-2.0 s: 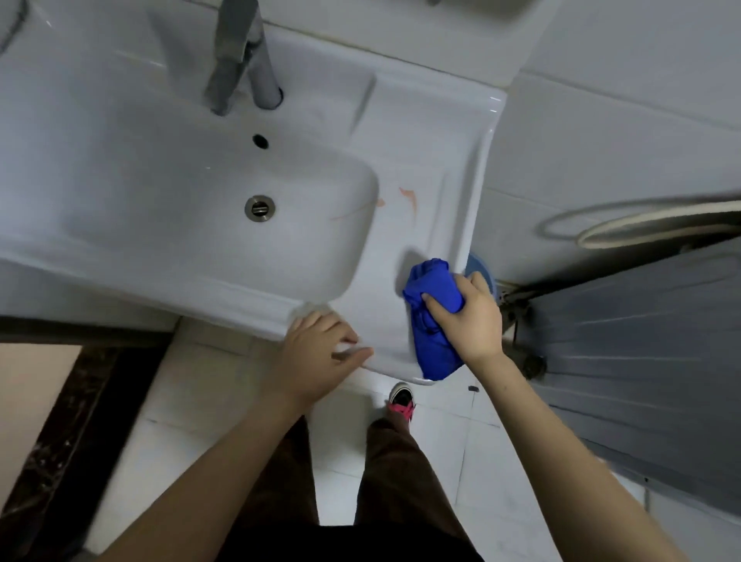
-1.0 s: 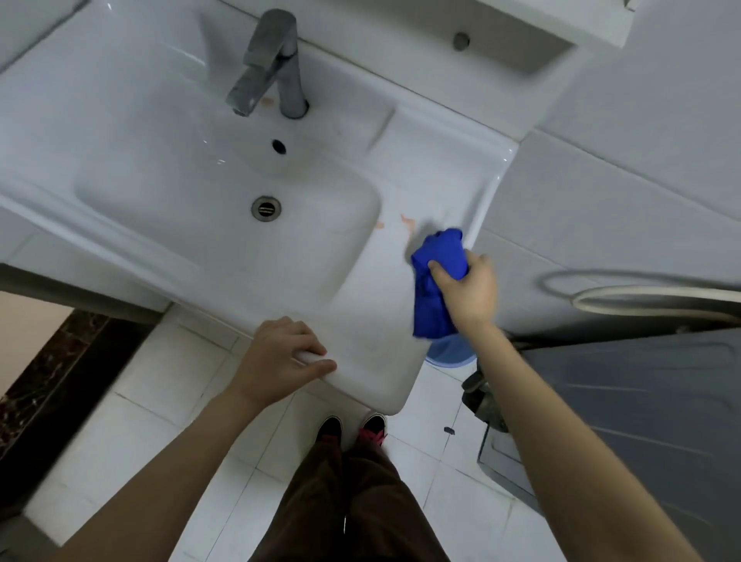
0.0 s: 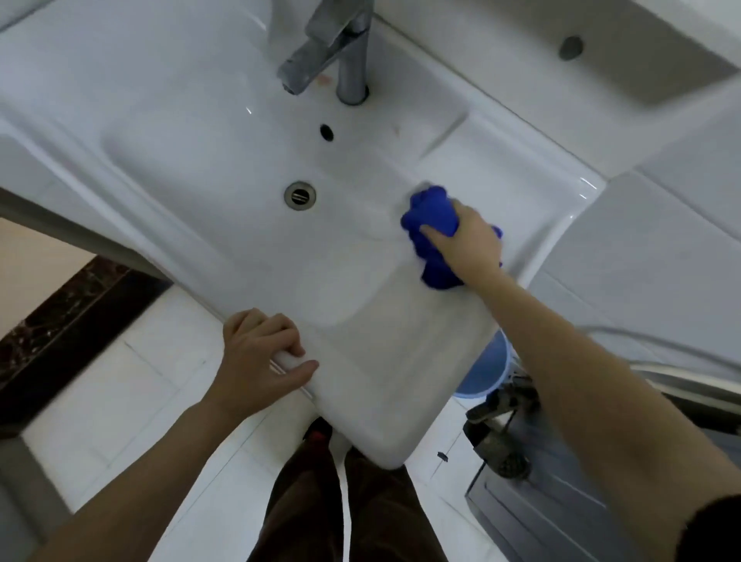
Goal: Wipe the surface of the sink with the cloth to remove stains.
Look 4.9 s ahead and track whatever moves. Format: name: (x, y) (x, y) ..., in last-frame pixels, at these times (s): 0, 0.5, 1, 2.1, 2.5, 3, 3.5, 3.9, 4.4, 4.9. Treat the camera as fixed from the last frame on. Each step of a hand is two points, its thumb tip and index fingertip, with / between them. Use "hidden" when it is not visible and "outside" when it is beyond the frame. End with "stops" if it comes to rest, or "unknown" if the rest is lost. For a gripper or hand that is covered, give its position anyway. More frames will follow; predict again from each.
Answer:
blue cloth: (442, 236) (413, 266) (394, 306) (434, 264) (495, 213) (449, 192) (433, 197) (392, 322) (404, 278) (331, 269)
right hand: (423, 227)/(439, 216) (395, 250)/(409, 256) (381, 284)/(396, 267) (430, 243)/(449, 234) (501, 202)/(520, 185) (446, 182)/(458, 165) (430, 184)/(445, 170) (381, 300)/(389, 284) (393, 250)/(405, 254) (313, 263)/(328, 263)

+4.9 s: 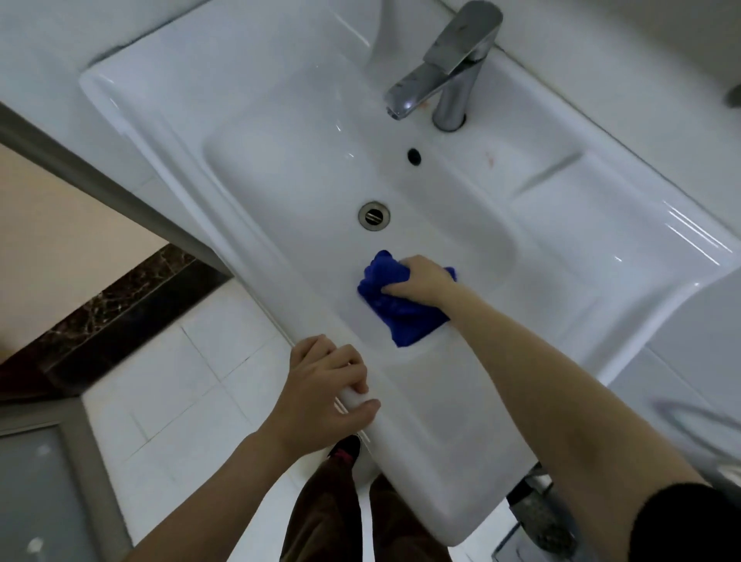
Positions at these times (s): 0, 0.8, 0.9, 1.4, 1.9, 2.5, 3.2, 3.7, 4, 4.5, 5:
blue cloth: (399, 298) (455, 334) (496, 298) (549, 289) (453, 429) (368, 559) outside outside outside outside (104, 198)
left hand: (378, 397)/(358, 395) (378, 401)/(356, 397) (377, 400)/(355, 396) (377, 401)/(357, 398) (371, 416)/(361, 400) outside outside outside outside outside (91, 125)/(108, 132)
right hand: (382, 289)/(396, 291) (450, 301)/(461, 311) (496, 272)/(506, 273) (546, 270)/(567, 255) (440, 390)/(444, 399) (332, 528)/(342, 491) outside outside outside outside (135, 176)/(129, 185)

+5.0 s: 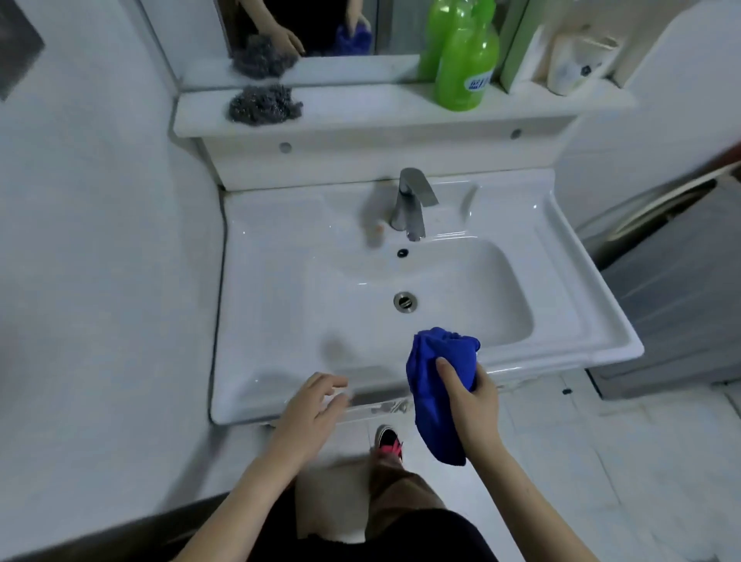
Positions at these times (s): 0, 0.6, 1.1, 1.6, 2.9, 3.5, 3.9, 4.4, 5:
blue cloth: (440, 389) (376, 256) (344, 233) (349, 247) (333, 236) (375, 233) (373, 231) (346, 236) (376, 240)
left hand: (346, 394)/(352, 388) (304, 263)/(296, 251) (293, 275)/(288, 259) stops
right hand: (442, 361)/(442, 370) (376, 238)/(377, 243) (345, 226)/(353, 233) (355, 229)/(362, 239) (337, 222)/(343, 232) (379, 222)/(385, 233) (379, 222)/(384, 231) (348, 226)/(355, 234) (379, 227)/(381, 236)

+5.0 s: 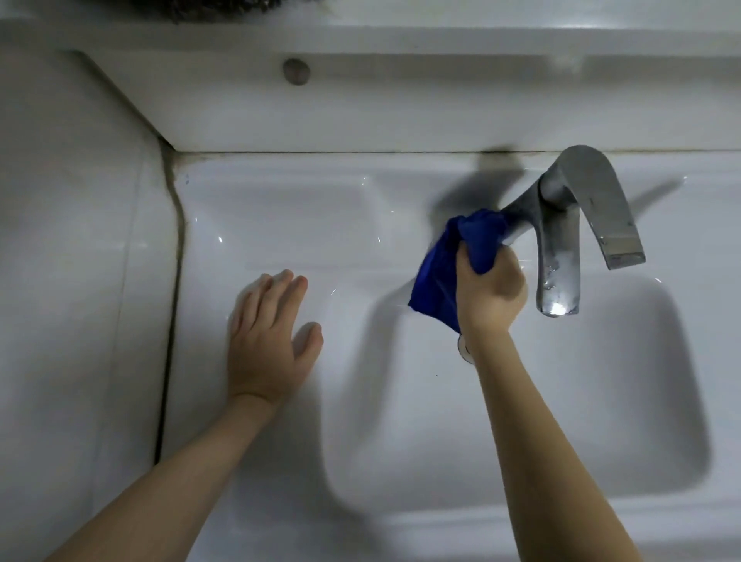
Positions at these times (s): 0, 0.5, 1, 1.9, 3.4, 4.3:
blue cloth: (456, 267) (410, 361) (577, 409) (588, 238) (612, 252) (597, 240)
left hand: (308, 322)/(295, 280) (309, 326)/(296, 283) (383, 326)/(382, 299) (434, 375)/(429, 343) stops
right hand: (466, 243)/(467, 261) (413, 337)/(424, 358) (587, 380)/(593, 412) (601, 220)/(603, 230) (622, 240)/(628, 253) (604, 231)/(606, 244)

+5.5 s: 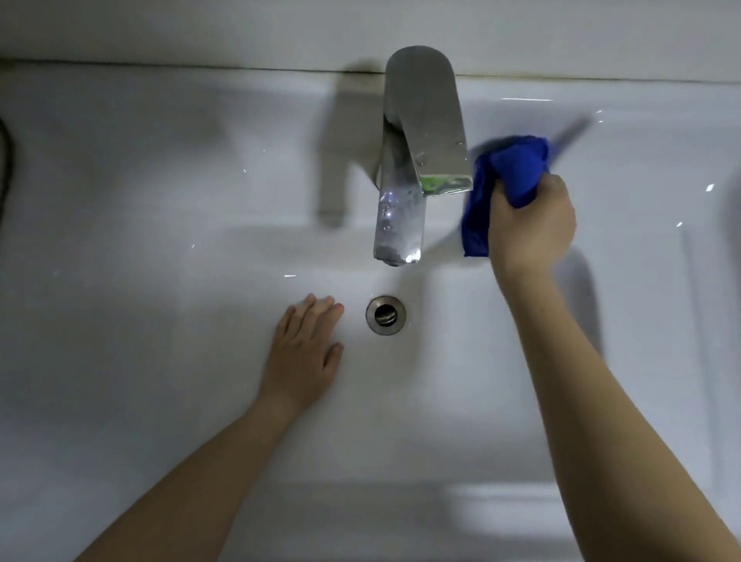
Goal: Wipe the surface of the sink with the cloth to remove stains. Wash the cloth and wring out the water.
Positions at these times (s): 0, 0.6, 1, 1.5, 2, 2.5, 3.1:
blue cloth: (502, 191) (476, 433) (436, 450) (459, 372) (367, 327) (356, 306) (393, 304)
chrome faucet lever handle: (430, 118) (430, 118) (430, 118) (431, 95) stops
left hand: (333, 344)/(336, 308) (304, 370)/(316, 357) (398, 242)/(405, 228) (442, 122)/(447, 148) (292, 241)/(309, 256) (354, 279)/(354, 262) (379, 278)/(380, 278)
right hand: (508, 185)/(516, 199) (469, 400)/(481, 426) (453, 411)/(446, 424) (472, 328)/(463, 352) (377, 280)/(366, 300) (384, 291)/(374, 314) (419, 271)/(433, 282)

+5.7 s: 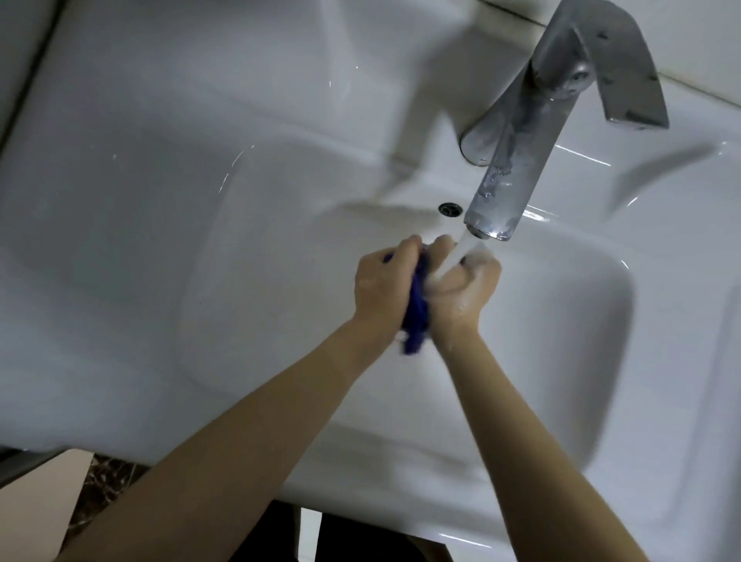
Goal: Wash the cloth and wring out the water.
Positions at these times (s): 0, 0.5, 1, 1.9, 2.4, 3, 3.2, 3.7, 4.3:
blue cloth: (415, 301) (405, 301) (430, 303) (415, 299) (430, 301) (392, 304) (401, 319) (443, 329) (438, 351)
chrome faucet lever handle: (623, 61) (623, 61) (623, 61) (623, 61) (623, 61) (636, 58) (648, 75) stops
left hand: (423, 241)/(423, 271) (420, 239)/(411, 266) (426, 257)/(431, 293) (430, 248)/(432, 268) (430, 245)/(430, 270) (365, 227)/(417, 272) (387, 223)/(416, 268) (451, 206)/(456, 278) (425, 434)/(420, 387)

